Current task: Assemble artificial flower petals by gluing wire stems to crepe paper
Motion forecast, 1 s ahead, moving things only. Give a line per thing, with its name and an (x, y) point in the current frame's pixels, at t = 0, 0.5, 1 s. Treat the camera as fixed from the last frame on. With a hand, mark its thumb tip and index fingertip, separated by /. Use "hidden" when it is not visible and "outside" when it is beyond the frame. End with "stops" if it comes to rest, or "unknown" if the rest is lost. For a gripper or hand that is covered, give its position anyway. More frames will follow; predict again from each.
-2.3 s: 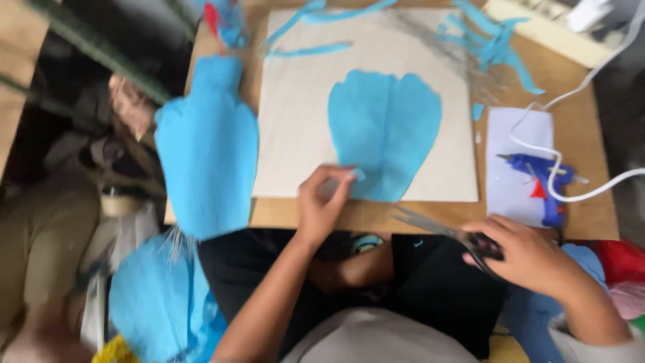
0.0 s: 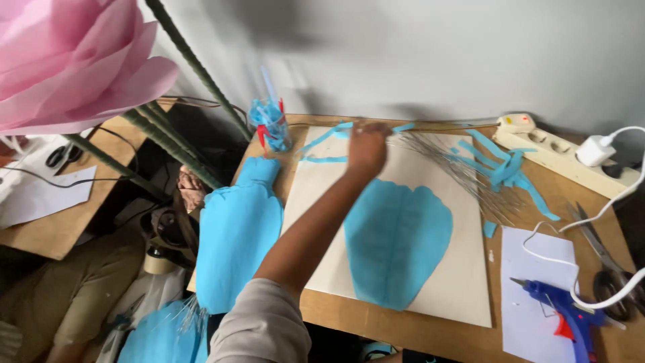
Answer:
long blue crepe paper strip: (377, 129) (378, 125) (403, 169)
left hand: (382, 145)/(393, 137) (347, 126)/(346, 125) (393, 201)/(369, 192)

